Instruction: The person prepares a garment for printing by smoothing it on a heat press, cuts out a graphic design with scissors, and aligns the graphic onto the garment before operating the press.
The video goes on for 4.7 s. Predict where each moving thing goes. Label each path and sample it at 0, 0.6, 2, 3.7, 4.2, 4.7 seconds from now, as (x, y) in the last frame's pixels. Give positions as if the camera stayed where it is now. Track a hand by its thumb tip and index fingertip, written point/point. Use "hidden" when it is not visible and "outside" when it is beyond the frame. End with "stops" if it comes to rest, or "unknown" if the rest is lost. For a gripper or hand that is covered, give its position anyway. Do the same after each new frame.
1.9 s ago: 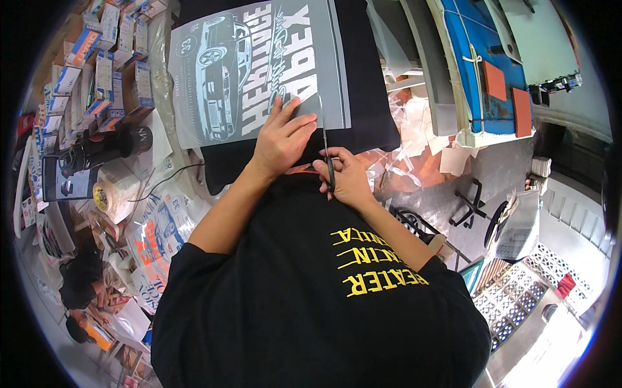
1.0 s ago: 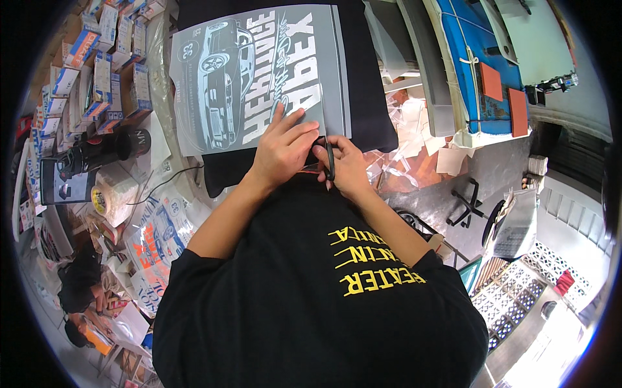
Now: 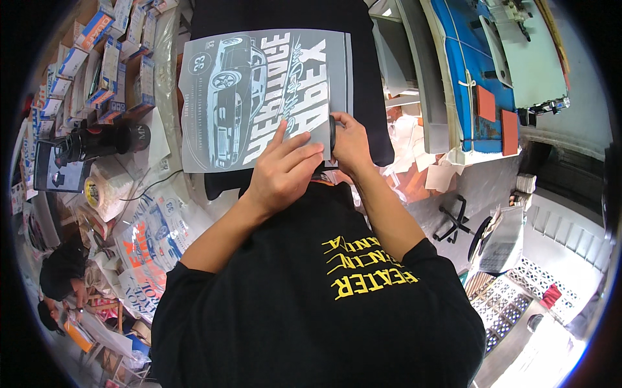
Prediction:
car graphic transfer sheet: (266, 100) (258, 109) (263, 66) (268, 94) (282, 79) (270, 47)
black-handled scissors: (331, 121) (331, 85) (329, 156) (414, 111) hidden hidden
left hand: (310, 160)/(317, 158) (308, 181)/(313, 178) (316, 123)/(324, 118) (193, 130)/(210, 110) (195, 31)/(200, 25) (210, 24)/(216, 34)
right hand: (324, 125)/(322, 121) (322, 89)/(321, 87) (317, 157)/(321, 156) (408, 115)/(414, 108) (576, 93)/(581, 86) (542, 42)/(544, 38)

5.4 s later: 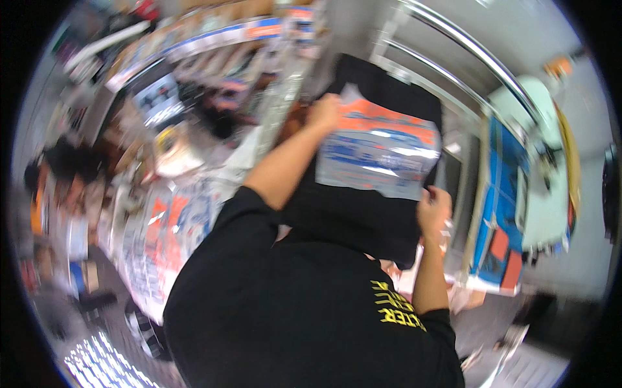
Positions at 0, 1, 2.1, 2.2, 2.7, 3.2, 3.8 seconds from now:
plain black T-shirt: (364, 199) (364, 199) (364, 199) (364, 199) (371, 169) stops
left hand: (342, 104)/(339, 107) (345, 165)/(350, 145) (339, 170)/(341, 154) (339, 167)/(341, 150) (312, 157)/(306, 158) (312, 156)/(307, 157) (326, 163)/(323, 147)
right hand: (425, 194)/(431, 190) (385, 170)/(400, 152) (405, 197)/(418, 181) (407, 196)/(419, 180) (432, 204)/(435, 209) (431, 204)/(433, 211) (418, 204)/(429, 194)

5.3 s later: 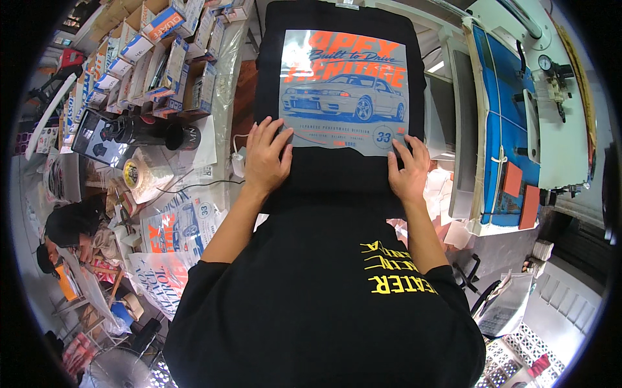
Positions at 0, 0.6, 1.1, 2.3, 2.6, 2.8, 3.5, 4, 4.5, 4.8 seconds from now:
left hand: (288, 145)/(290, 131) (234, 121)/(240, 113) (236, 116)/(237, 95) (234, 107)/(238, 84) (288, 133)/(287, 119) stops
right hand: (396, 152)/(400, 142) (434, 144)/(434, 140) (436, 137)/(439, 121) (439, 120)/(443, 108) (396, 150)/(404, 131) stops

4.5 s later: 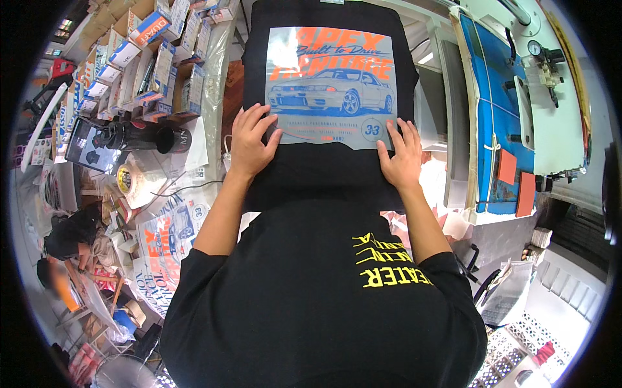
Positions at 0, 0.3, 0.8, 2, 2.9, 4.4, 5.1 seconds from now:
blue and white heat press head: (519, 112) (519, 112) (519, 112) (516, 118) (362, 116) hidden hidden
translucent carrier film: hidden hidden hidden hidden hidden (327, 384) (255, 380)
left hand: (278, 132)/(274, 117) (278, 132)/(275, 118) (277, 133)/(273, 118) (280, 125)/(275, 112) (208, 158)/(208, 153) (357, 360)/(361, 366) (359, 360)/(362, 366)
right hand: (381, 144)/(390, 125) (382, 142)/(390, 123) (477, 140)/(485, 134) (528, 156)/(537, 167) (361, 150)/(451, 118) (351, 366)/(351, 366) outside/(223, 387)

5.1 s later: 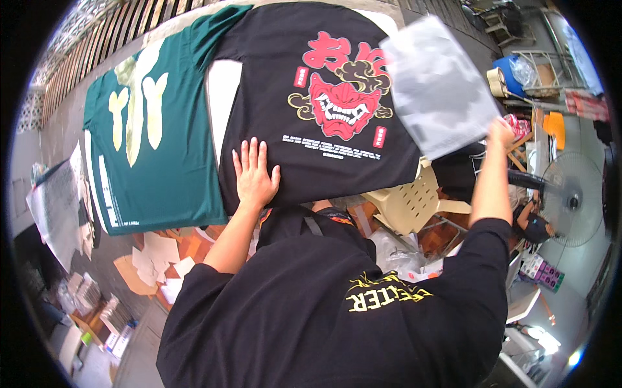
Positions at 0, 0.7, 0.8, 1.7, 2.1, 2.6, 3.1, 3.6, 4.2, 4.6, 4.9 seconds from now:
black T-shirt with red demon mask print: (326, 107) (310, 92) (312, 92) (398, 168) stops
translucent carrier film: (442, 87) (362, 298) (359, 306) (380, 318) (362, 281) (375, 295) (367, 295) (359, 285) hidden hidden hidden
large clear plastic bag: hidden (433, 299) (433, 299) (394, 305) (376, 287) (364, 281) (362, 297) (353, 284) (368, 294) (361, 297) (360, 295)
left hand: (277, 166)/(264, 142) (248, 70)/(241, 68) (244, 80)/(238, 81) (371, 283)/(370, 282) (357, 266)/(365, 263) (384, 251)/(385, 237) (367, 290)/(384, 287) (352, 266)/(350, 264) (376, 265)/(381, 263) (363, 274)/(370, 273) (363, 292)/(372, 288)
right hand: (494, 123)/(495, 122) (307, 318)/(312, 316) (306, 321)/(310, 319) (355, 333)/(357, 332) (348, 276)/(345, 272) (380, 314)/(380, 316) (362, 299)/(369, 297) (362, 283)/(371, 284) (404, 310)/(407, 308) (342, 292)/(348, 299) (332, 292)/(333, 297)

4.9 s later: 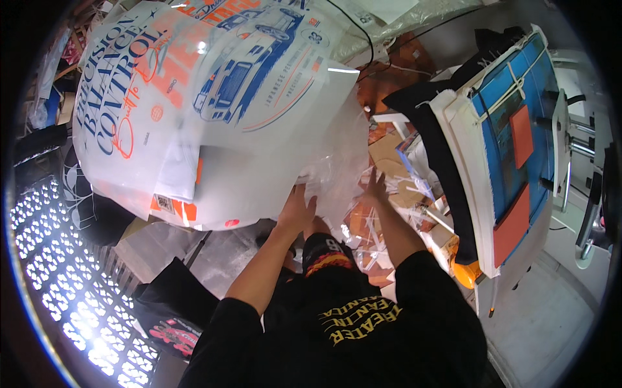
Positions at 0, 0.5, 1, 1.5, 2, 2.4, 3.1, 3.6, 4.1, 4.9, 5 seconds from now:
black T-shirt with red demon mask print: (173, 310) (173, 310) (173, 310) (173, 310) (173, 310) (195, 323) outside outside (458, 349) (538, 283) (532, 256)
large clear plastic bag: (335, 165) (334, 150) (336, 144) (354, 154) (319, 140) stops
left hand: (315, 200)/(305, 178) (317, 178)/(316, 158) (319, 160)/(314, 146) (321, 151)/(319, 146) (182, 329)/(179, 330) (195, 354)/(201, 352) outside/(321, 385) outside/(420, 381) (445, 345)/(454, 343) unknown
right hand: (354, 185)/(365, 174) (340, 181)/(347, 174) (331, 167)/(332, 166) (398, 150)/(397, 165) (356, 232)/(352, 237) (329, 267)/(331, 257) outside outside (488, 365)/(491, 363) (549, 320)/(548, 318) (560, 291)/(559, 290)

